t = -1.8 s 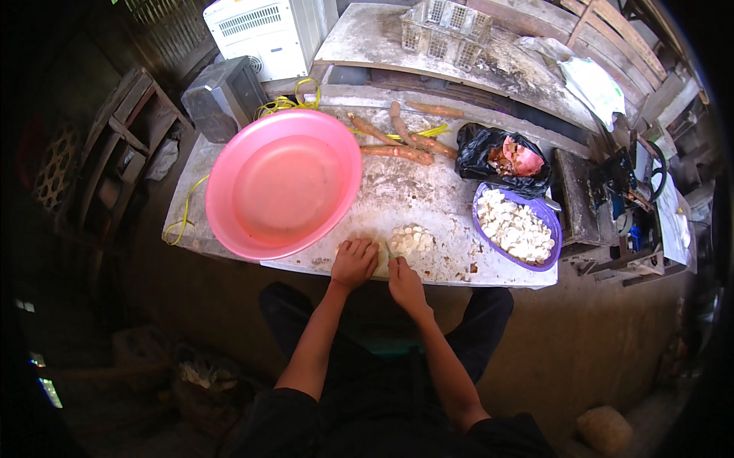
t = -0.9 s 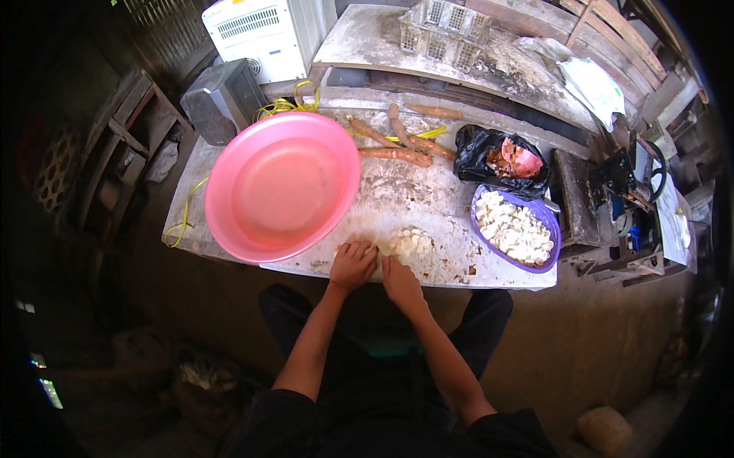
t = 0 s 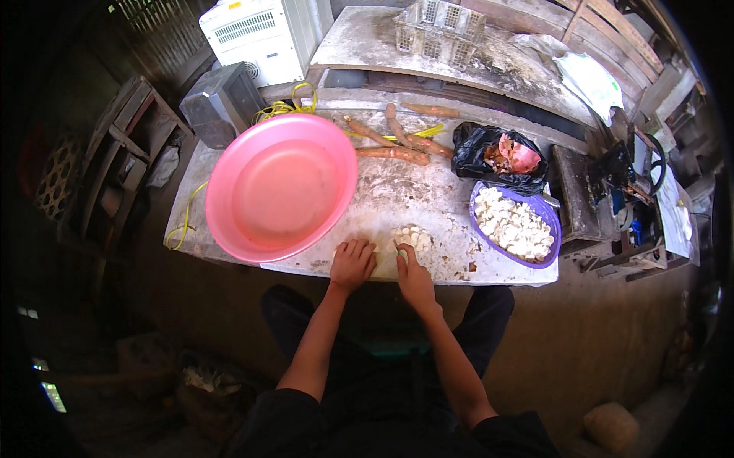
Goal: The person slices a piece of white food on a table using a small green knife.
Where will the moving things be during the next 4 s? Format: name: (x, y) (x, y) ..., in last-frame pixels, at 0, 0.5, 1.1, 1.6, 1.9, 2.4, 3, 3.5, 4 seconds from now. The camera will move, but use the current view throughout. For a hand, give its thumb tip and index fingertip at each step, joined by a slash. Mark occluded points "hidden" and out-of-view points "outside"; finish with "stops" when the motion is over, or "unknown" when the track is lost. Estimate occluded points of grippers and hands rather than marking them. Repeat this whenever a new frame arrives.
small green knife: (398, 250) (385, 255) (377, 252) (397, 250) (409, 245) (406, 251) (413, 248) (387, 254) (386, 254)
right hand: (399, 263)/(404, 256) (388, 266)/(390, 262) (383, 259)/(385, 259) (398, 262)/(399, 253) (410, 262)/(411, 246) (407, 265)/(410, 255) (410, 265)/(414, 253) (389, 266)/(392, 270) (388, 264)/(390, 270)

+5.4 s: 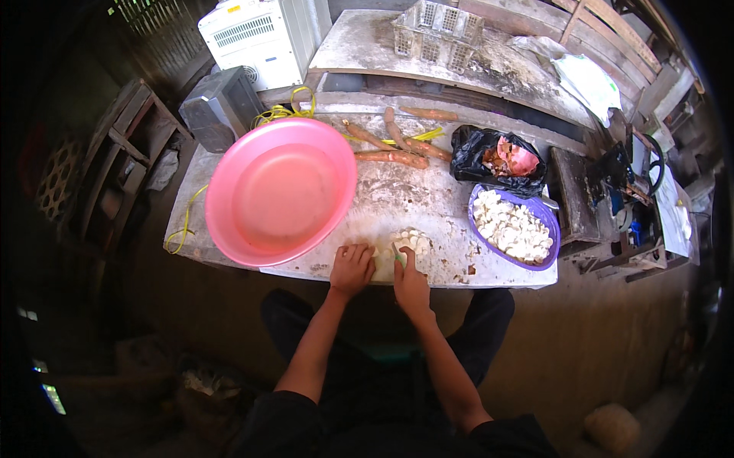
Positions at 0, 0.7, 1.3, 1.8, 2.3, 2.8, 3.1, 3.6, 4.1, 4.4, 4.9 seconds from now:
small green knife: (397, 254) (386, 261) (381, 259) (397, 255) (381, 264) (386, 260) (383, 263) (381, 264) (394, 270) (377, 263) (378, 263)
right hand: (397, 267)/(400, 262) (389, 270)/(391, 275) (383, 267)/(389, 276) (397, 270)/(405, 275) (387, 275)/(387, 279) (389, 273)/(393, 278) (385, 275)/(391, 279) (382, 277)/(388, 280) (394, 282)/(398, 287) (379, 275)/(383, 281) (380, 274)/(384, 280)

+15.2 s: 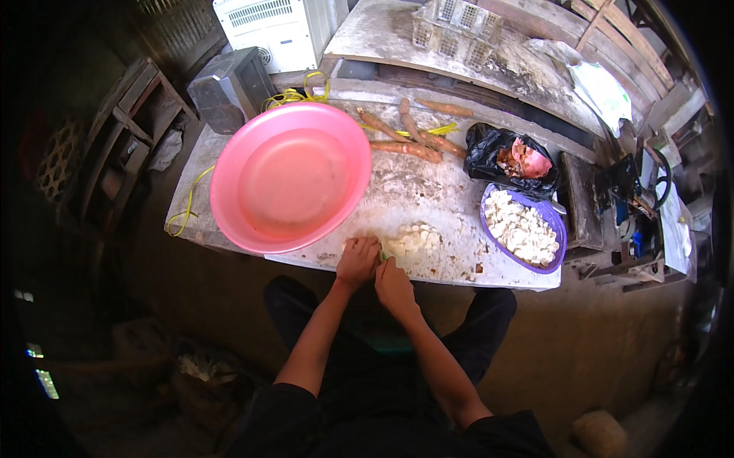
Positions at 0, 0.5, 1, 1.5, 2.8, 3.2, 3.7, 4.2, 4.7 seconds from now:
small green knife: (382, 255) (391, 250) (380, 253) (381, 250) (399, 251) (398, 254) (381, 253) (380, 251) (396, 252)
right hand: (382, 266)/(387, 272) (389, 264)/(398, 268) (379, 264)/(384, 270) (381, 262)/(389, 266) (397, 266)/(402, 249) (394, 265)/(396, 263) (383, 263)/(384, 271) (382, 260)/(386, 267) (392, 261)/(393, 267)

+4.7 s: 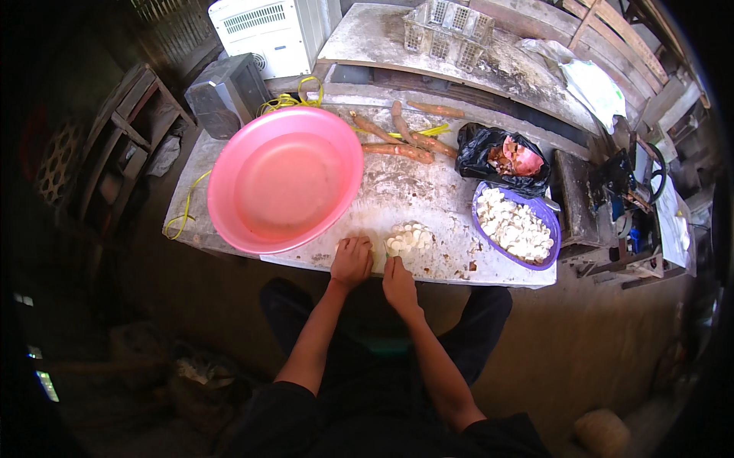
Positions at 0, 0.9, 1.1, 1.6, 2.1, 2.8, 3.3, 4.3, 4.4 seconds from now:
small green knife: (392, 255) (379, 254) (381, 255) (399, 254) (394, 260) (407, 244) (403, 244) (385, 256) (384, 257)
right hand: (389, 265)/(390, 271) (380, 265)/(384, 273) (381, 264)/(387, 272) (396, 264)/(402, 271) (390, 270)/(395, 278) (408, 267)/(408, 244) (401, 267)/(407, 242) (386, 275)/(390, 270) (386, 275)/(390, 271)

